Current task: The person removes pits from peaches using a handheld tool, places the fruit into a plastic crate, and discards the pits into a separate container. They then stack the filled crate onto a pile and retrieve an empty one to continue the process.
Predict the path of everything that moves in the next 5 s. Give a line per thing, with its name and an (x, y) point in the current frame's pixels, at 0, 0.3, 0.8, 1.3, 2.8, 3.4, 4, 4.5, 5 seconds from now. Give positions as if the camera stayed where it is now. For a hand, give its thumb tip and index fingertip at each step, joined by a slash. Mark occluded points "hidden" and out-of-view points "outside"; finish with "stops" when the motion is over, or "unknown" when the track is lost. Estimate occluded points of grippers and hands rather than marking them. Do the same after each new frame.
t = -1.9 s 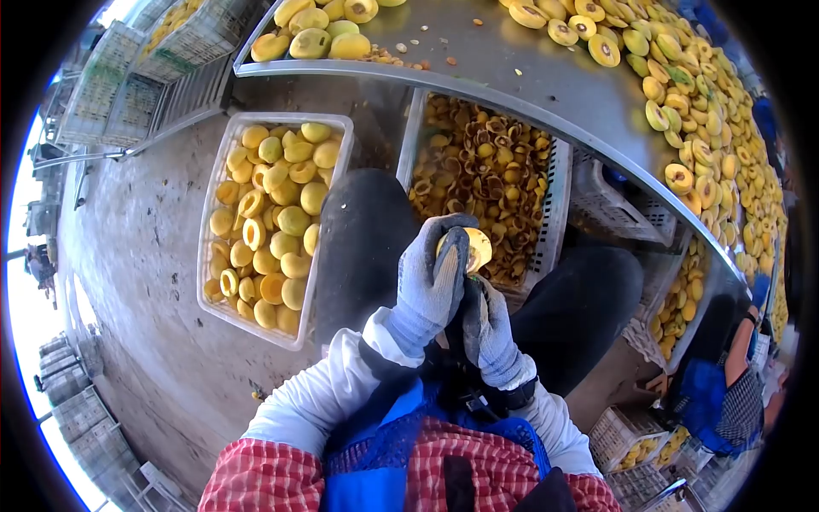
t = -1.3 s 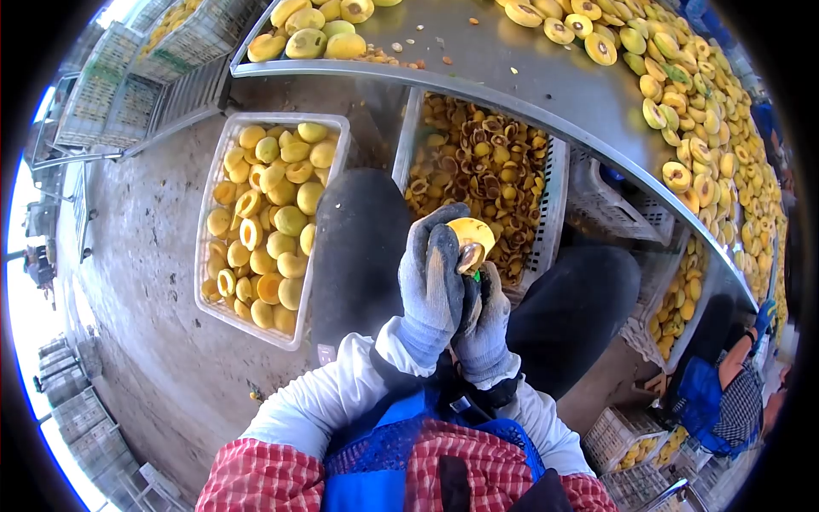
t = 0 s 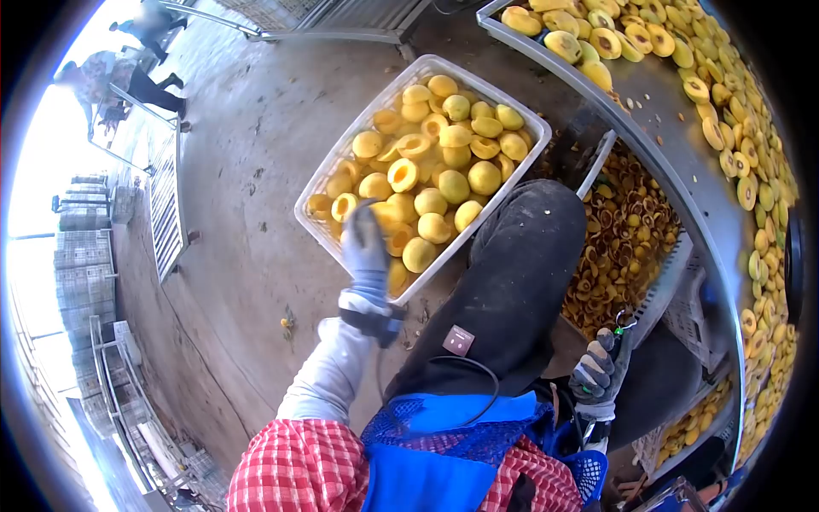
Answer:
green-handled pitting tool: (619, 332) (602, 318) (621, 313) (615, 312) (669, 316) (653, 334) (646, 323) (618, 293) (612, 276)
yellow peach half: (713, 133) (713, 133) (713, 133) (713, 133) (659, 283) (649, 306) (548, 252) hidden hidden
left hand: (383, 220)/(375, 205) (345, 235)/(322, 215) (358, 223)/(337, 205) (707, 160)/(712, 133) (683, 278)/(679, 259) (672, 308)/(668, 290) (551, 224)/(551, 212) (521, 156)/(530, 127) (526, 113)/(523, 94)
right hand: (629, 333)/(610, 337) (614, 322)/(592, 327) (625, 316)/(601, 324) (629, 301)/(606, 315) (668, 321)/(662, 308) (658, 334)/(646, 361) (649, 325)/(641, 337) (628, 295)/(606, 309) (617, 272)/(602, 290)

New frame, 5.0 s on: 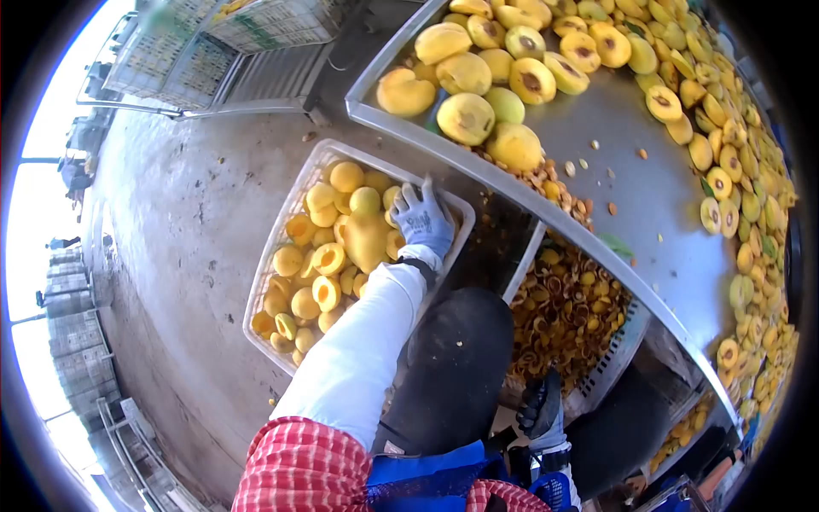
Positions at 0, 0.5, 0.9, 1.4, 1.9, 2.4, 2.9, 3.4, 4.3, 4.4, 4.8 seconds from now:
green-handled pitting tool: (550, 375) (579, 385) (559, 394) (546, 399) (528, 375) (554, 397) (547, 414) (556, 410) (625, 452) (662, 440) hidden
left hand: (439, 200)/(432, 177) (395, 226)/(365, 200) (378, 263)/(348, 232) (318, 252)/(300, 224) (345, 241)/(310, 215) (358, 320)/(330, 293) (350, 363)/(323, 341) (338, 358)/(305, 342) (304, 469)/(286, 457) outside outside
right hand: (555, 371)/(539, 391) (581, 387)/(558, 402) (559, 400)/(538, 412) (546, 404)/(528, 415) (528, 382)/(515, 394) (552, 403)/(537, 412) (546, 418)/(529, 423) (558, 417)/(539, 426) (622, 459)/(603, 473) (660, 450)/(639, 465) (690, 498)/(672, 503)

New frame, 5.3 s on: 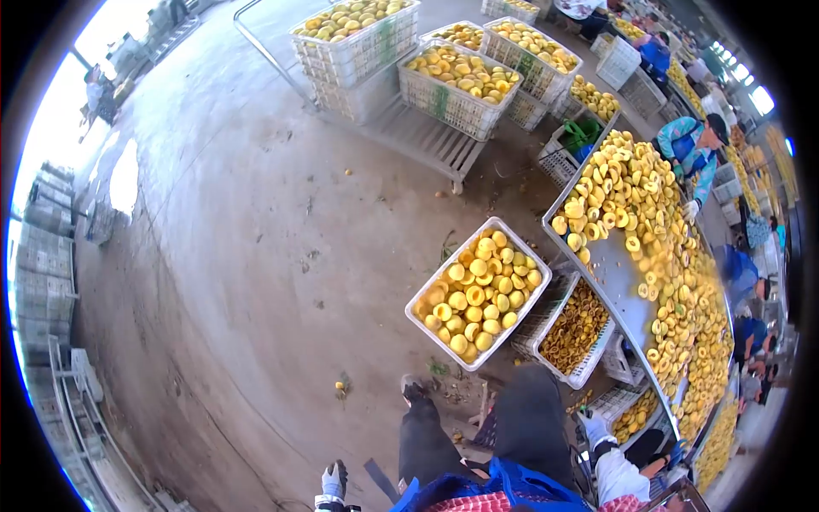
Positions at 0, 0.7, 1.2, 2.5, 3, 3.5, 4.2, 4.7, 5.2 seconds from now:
green-handled pitting tool: hidden (455, 360) (422, 340) (487, 324) (487, 320) (494, 191) (480, 144) (475, 139) (437, 247)
white crate of pitted peach halves: (477, 293) (477, 293) (484, 290) (411, 286) (420, 282) (428, 167) (412, 134) (418, 122) (420, 122)
left hand: (338, 459)/(341, 461) (374, 200)/(371, 196) (521, 228)/(526, 220) (392, 228)/(388, 229) (400, 201)/(400, 202) (397, 98)/(398, 102) (370, 98)/(363, 101) (364, 118)/(368, 133) (386, 103)/(388, 111)
right hand: (575, 414)/(579, 415) (447, 354)/(447, 363) (422, 332)/(421, 337) (477, 317)/(482, 319) (477, 313)/(485, 317) (481, 184)/(493, 191) (469, 141)/(476, 144) (470, 135)/(475, 139) (429, 231)/(431, 243)

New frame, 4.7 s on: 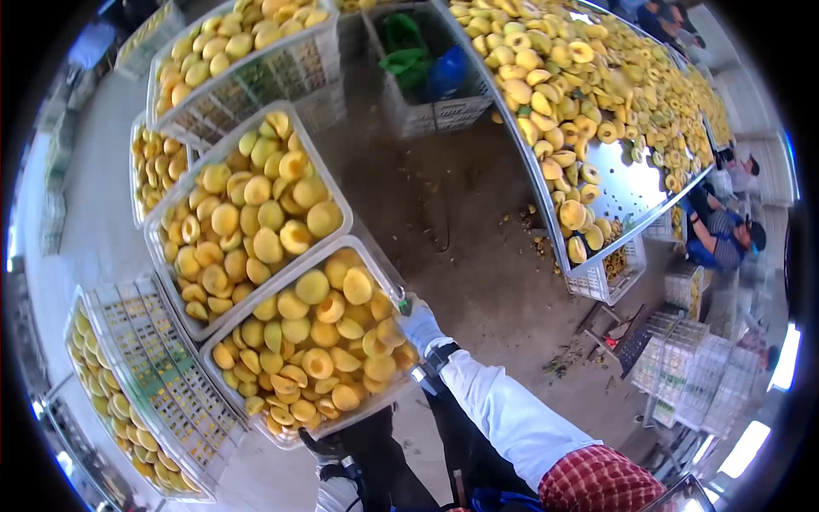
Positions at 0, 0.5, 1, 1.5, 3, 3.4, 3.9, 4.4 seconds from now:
green-handled pitting tool: (404, 303) (561, 452) (652, 408) hidden (726, 331) (721, 306) (731, 308) (712, 390)
white crate of pitted peach halves: (314, 343) (326, 333) stops
left hand: (304, 429)/(319, 418) (311, 432)/(326, 430) (481, 485)/(470, 477) (446, 448)/(436, 448) (575, 388)/(561, 391) (635, 312)/(626, 314) (673, 293)/(667, 295) (691, 250)/(686, 249)
right hand: (397, 313)/(401, 299) (549, 460)/(551, 451) (643, 410)/(644, 403) unknown

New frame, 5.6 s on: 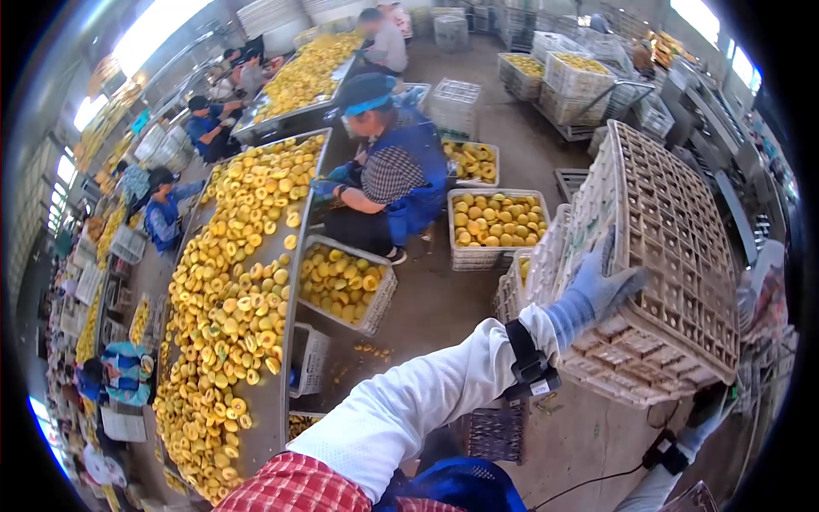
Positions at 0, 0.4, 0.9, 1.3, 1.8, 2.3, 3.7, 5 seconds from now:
green-handled pitting tool: (732, 390) (608, 508) outside outside outside (412, 457) hidden hidden
empty white plastic crate: (646, 262) (548, 296) (240, 489) outside outside stops
folding stool with woven seat: (495, 433) hidden hidden hidden hidden (517, 421) (462, 446) hidden
heap of peach halves: (211, 384) (211, 384) (211, 384) (211, 384) (211, 384) (211, 384) (211, 384) (208, 455)
left hand: (634, 272)/(613, 226) (385, 484)/(359, 401) outside unknown
right hand: (723, 388)/(729, 377) (668, 453)/(691, 427) (267, 486)/(257, 457) outside outside (412, 460)/(414, 454) (351, 464)/(351, 459) (195, 422)/(192, 420)

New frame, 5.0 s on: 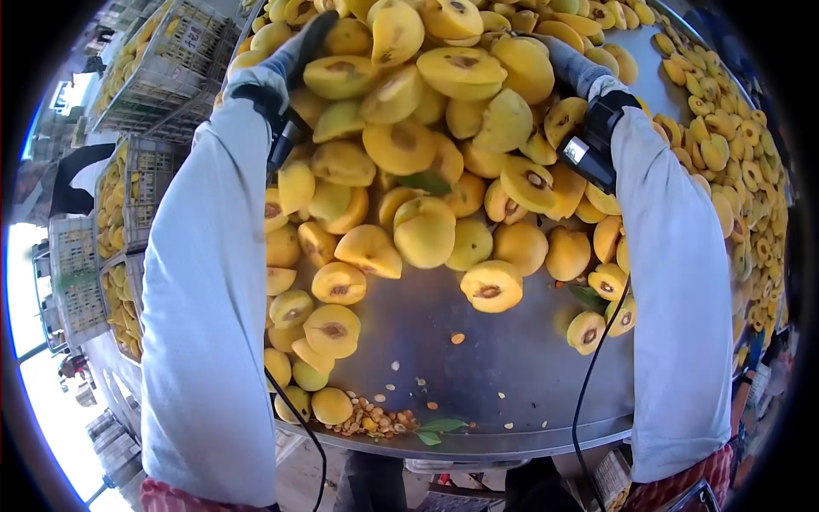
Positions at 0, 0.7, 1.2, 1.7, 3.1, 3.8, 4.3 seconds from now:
green-handled pitting tool: hidden (650, 280) (585, 498) outside outside hidden hidden
empty white plastic crate: (285, 460) (285, 460) (285, 460) (271, 415) (325, 451) (336, 455) (336, 455)
heap of peach halves: (429, 128) (520, 336) (506, 361) stops
pile of peach pits: (474, 435) (474, 435) (474, 435) (474, 435) (474, 435) (475, 395) (493, 422)
left hand: (335, 34)/(337, 14) (443, 308)/(448, 267) outside (319, 471)/(297, 460) (379, 472)/(370, 465) (444, 418)/(461, 408) (448, 430)/(464, 407)
right hand: (515, 45)/(509, 30) (636, 300)/(644, 261) (602, 494)/(598, 483) outside outside (481, 426)/(488, 421) (502, 429)/(503, 420)

